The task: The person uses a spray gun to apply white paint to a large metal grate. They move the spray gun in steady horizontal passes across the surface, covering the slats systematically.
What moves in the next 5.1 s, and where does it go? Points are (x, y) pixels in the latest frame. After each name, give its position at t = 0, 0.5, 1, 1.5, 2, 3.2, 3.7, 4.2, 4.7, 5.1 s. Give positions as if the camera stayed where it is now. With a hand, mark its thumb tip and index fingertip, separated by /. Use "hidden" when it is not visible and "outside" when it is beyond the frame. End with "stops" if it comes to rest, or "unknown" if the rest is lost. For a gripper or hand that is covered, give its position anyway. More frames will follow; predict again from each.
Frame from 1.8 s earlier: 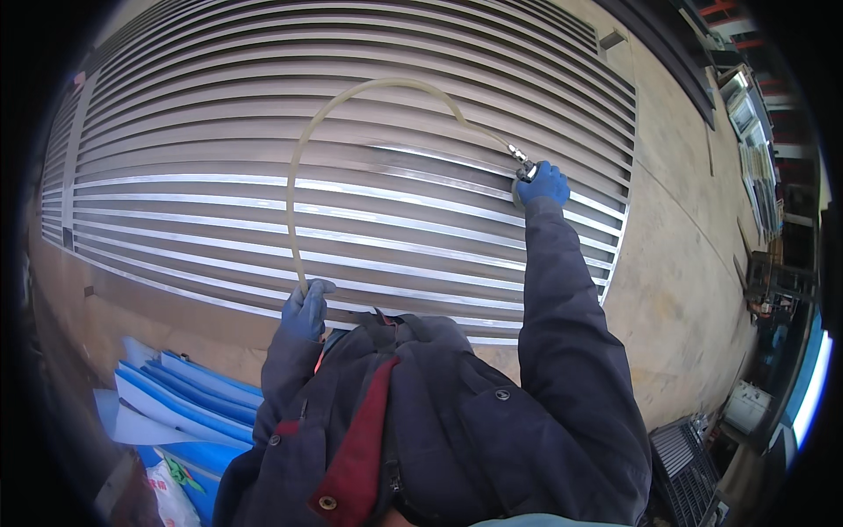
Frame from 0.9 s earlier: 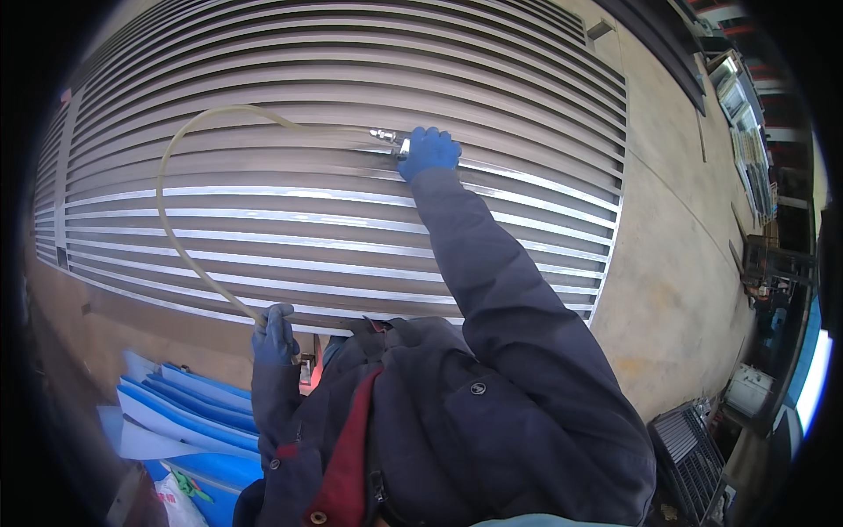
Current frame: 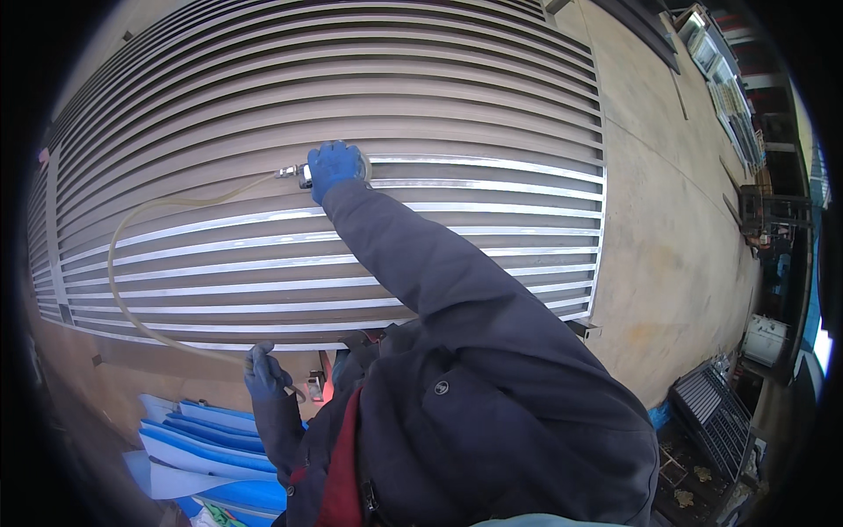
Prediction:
silver pneumatic hand tool: (316, 173) (491, 154) (376, 154) (411, 148) (380, 151) (360, 157) (424, 150) (478, 151) (343, 163) (484, 157)
yellowish air hose: (116, 237) (279, 130) (153, 206) (184, 174) (157, 199) (142, 222) (196, 157) (253, 150) (130, 225) (254, 144)
left hand: (254, 345)/(267, 345) (309, 318)/(321, 320) (284, 331)/(296, 330) (292, 327)/(303, 328) (289, 330)/(300, 329) (286, 337)/(297, 335) (298, 322)/(307, 322) (311, 323)/(319, 323) (267, 344)/(278, 341) (312, 321)/(318, 320)
right hand: (321, 178)/(323, 157) (483, 157)/(504, 150) (376, 168)/(389, 144) (407, 158)/(425, 141) (380, 165)/(392, 142) (358, 170)/(370, 146) (418, 160)/(438, 141) (469, 157)/(492, 146) (346, 181)/(347, 146) (474, 168)/(496, 147)

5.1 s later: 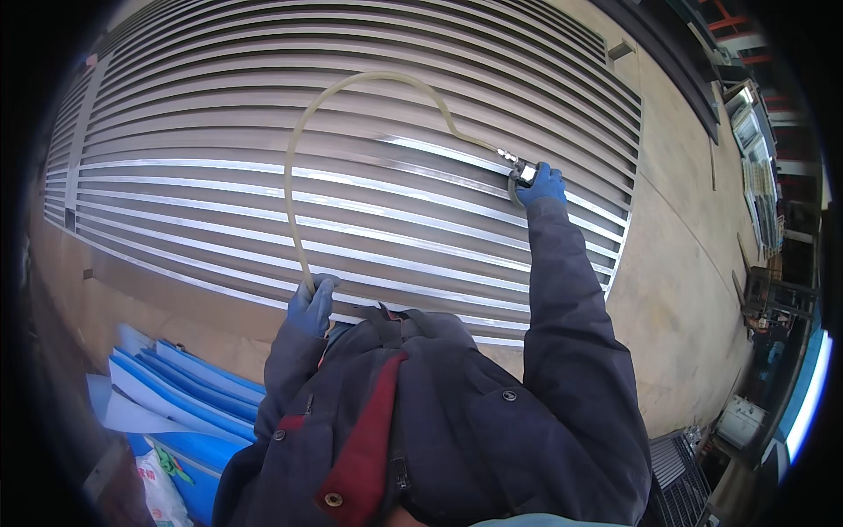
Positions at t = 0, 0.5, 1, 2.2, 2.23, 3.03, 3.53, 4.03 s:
silver pneumatic hand tool: (524, 174) (516, 173) (465, 147) (482, 151) (484, 152) (462, 144) (442, 151) (459, 147)
yellowish air hose: (320, 99) (296, 124) (226, 161) (266, 170) (271, 169) (264, 158) (249, 169) (250, 149)
left hand: (328, 282)/(333, 283) (321, 296)/(328, 295) (298, 309)/(303, 309) (300, 294)/(305, 298) (300, 294)/(305, 296) (295, 290)/(299, 296) (296, 294)/(301, 299) (282, 303)/(288, 300)
right hand: (512, 182)/(537, 168) (513, 185)/(526, 163) (467, 163)/(472, 133) (478, 158)/(493, 131) (481, 159)/(496, 131) (454, 152)/(481, 131) (433, 156)/(458, 131) (454, 160)/(478, 139)

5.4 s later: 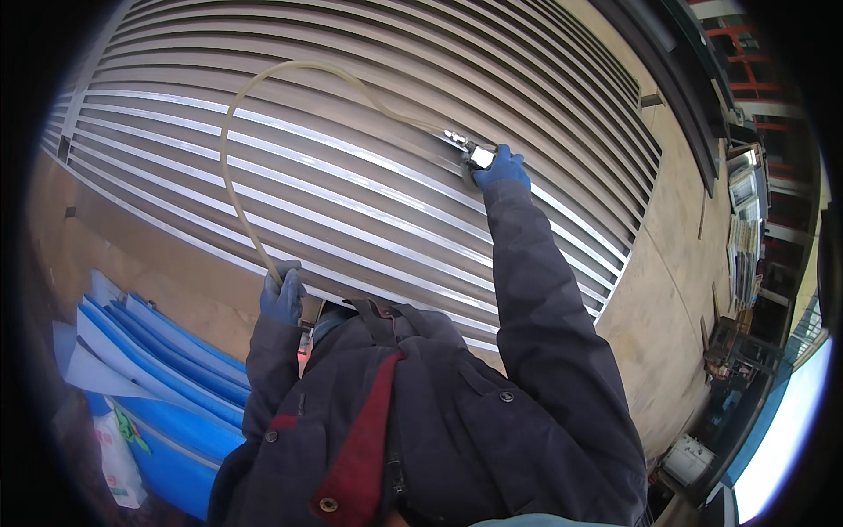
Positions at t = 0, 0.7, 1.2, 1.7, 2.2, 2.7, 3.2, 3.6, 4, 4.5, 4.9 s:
silver pneumatic hand tool: (479, 158) (471, 163) (538, 221) (465, 183) (529, 211) (484, 189) (520, 208) (445, 169) (394, 154) (506, 198) (410, 151)
yellowish air hose: (253, 82) (250, 77) (371, 91) (261, 70) (359, 77) (279, 76) (337, 82) (216, 113) (168, 134) (302, 91) (192, 106)
left hand: (292, 268)/(296, 264) (283, 268)/(286, 264) (334, 273)/(333, 271) (304, 267)/(303, 263) (337, 273)/(335, 271) (308, 275)/(307, 273) (329, 275)/(327, 272) (285, 286)/(286, 281) (259, 282)/(262, 280) (323, 273)/(322, 269) (275, 282)/(277, 278)
right hand: (473, 168)/(499, 155) (464, 174)/(491, 160) (526, 229)/(550, 221) (461, 197)/(484, 179) (520, 219)/(543, 210) (480, 200)/(504, 185) (512, 216)/(535, 202) (448, 184)/(462, 158) (402, 164)/(413, 139) (497, 207)/(517, 191) (412, 166)/(432, 141)

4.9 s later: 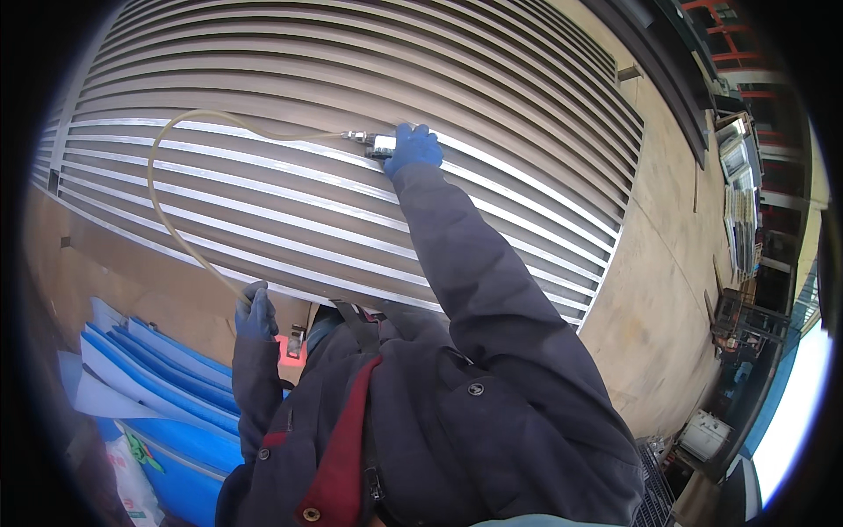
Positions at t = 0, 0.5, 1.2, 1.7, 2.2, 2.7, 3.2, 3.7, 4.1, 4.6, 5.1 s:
silver pneumatic hand tool: (382, 146) (504, 185) (420, 155) (402, 146) (422, 150) (418, 151) (477, 173) (473, 171) (523, 200) (537, 200) (482, 163)
yellowish air hose: (167, 126) (309, 82) (197, 107) (186, 105) (207, 95) (204, 101) (282, 71) (288, 59) (361, 72) (364, 83) (298, 53)
left hand: (260, 288)/(262, 285) (313, 274)/(312, 272) (274, 280)/(275, 277) (276, 274)/(277, 271) (288, 272)/(287, 269) (282, 279)/(283, 276) (304, 272)/(302, 270) (320, 264)/(318, 263) (336, 267)/(334, 264) (341, 276)/(339, 272) (320, 270)/(317, 267)
right hand: (385, 161)/(403, 134) (493, 190)/(517, 183) (415, 168)/(439, 150) (403, 162)/(426, 142) (419, 161)/(443, 147) (410, 161)/(436, 146) (469, 183)/(495, 174) (468, 181)/(493, 173) (518, 209)/(537, 201) (528, 207)/(546, 196) (484, 178)/(503, 158)

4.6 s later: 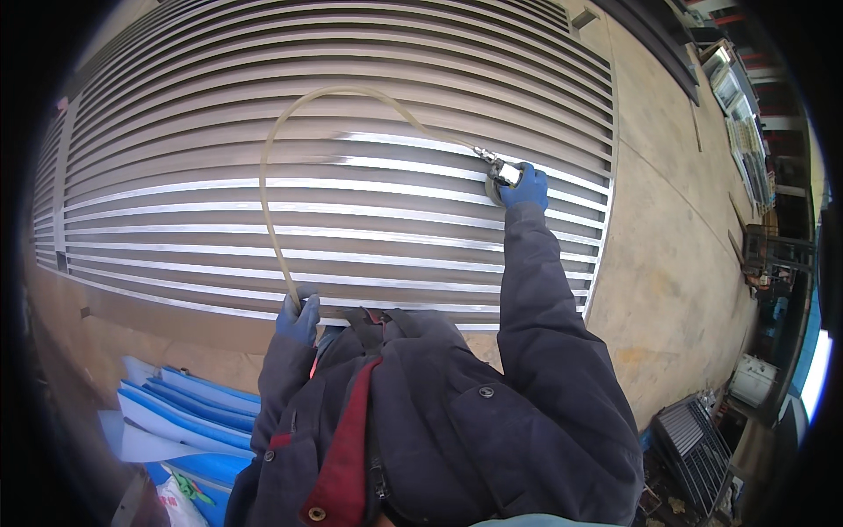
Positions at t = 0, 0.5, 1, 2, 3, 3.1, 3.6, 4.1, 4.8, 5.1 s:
silver pneumatic hand tool: (507, 174) (436, 150) (480, 149) (481, 149) (360, 148) (371, 148) (406, 149) (392, 139) (364, 138) (390, 148)
yellowish air hose: (290, 111) (220, 107) (268, 93) (262, 103) (153, 191) (152, 199) (189, 219) (201, 281) (191, 257) (192, 257)
left hand: (313, 295)/(312, 292) (292, 293)/(291, 291) (320, 295)/(318, 291) (305, 294)/(304, 290) (261, 342)/(261, 339) (257, 353)/(257, 348) (269, 372)/(267, 365) (267, 407)/(269, 398) (250, 407)/(251, 399) (239, 388)/(240, 379)
right hand: (499, 183)/(516, 167) (442, 165)/(457, 139) (483, 160)/(496, 142) (479, 161)/(495, 142) (369, 157)/(377, 127) (378, 160)/(386, 129) (410, 161)/(418, 134) (395, 147)/(397, 124) (365, 152)/(375, 122) (390, 164)/(397, 130)

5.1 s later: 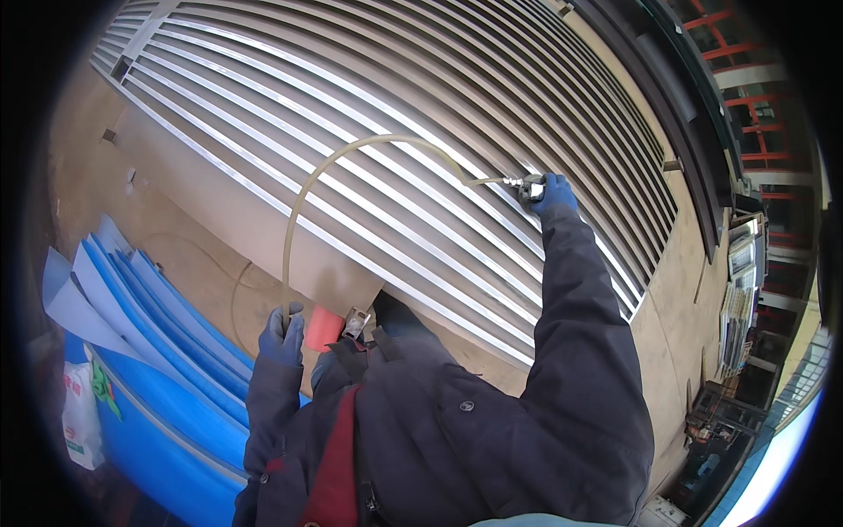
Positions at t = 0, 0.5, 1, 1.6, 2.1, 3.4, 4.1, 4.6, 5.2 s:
silver pneumatic hand tool: (532, 190) (507, 158) (487, 148) (516, 155) (466, 121) (510, 156) (465, 125) (496, 142) (471, 123)
yellowish air hose: (336, 155) (299, 108) (283, 88) (314, 96) (263, 76) (328, 69) (262, 108) (300, 100) (271, 87)
left hand: (298, 318)/(298, 309) (316, 293)/(314, 287) (310, 273)/(309, 269) (318, 268)/(319, 263) (307, 270)/(306, 264) (323, 257)/(321, 251) (312, 265)/(309, 259) (321, 254)/(320, 253) (310, 263)/(309, 259)
right hand: (526, 201)/(544, 180) (500, 165)/(514, 150) (485, 160)/(505, 145) (506, 159)/(526, 152) (461, 129)/(480, 119) (495, 164)/(520, 152) (460, 128)/(476, 118) (491, 146)/(506, 138) (467, 128)/(484, 118)

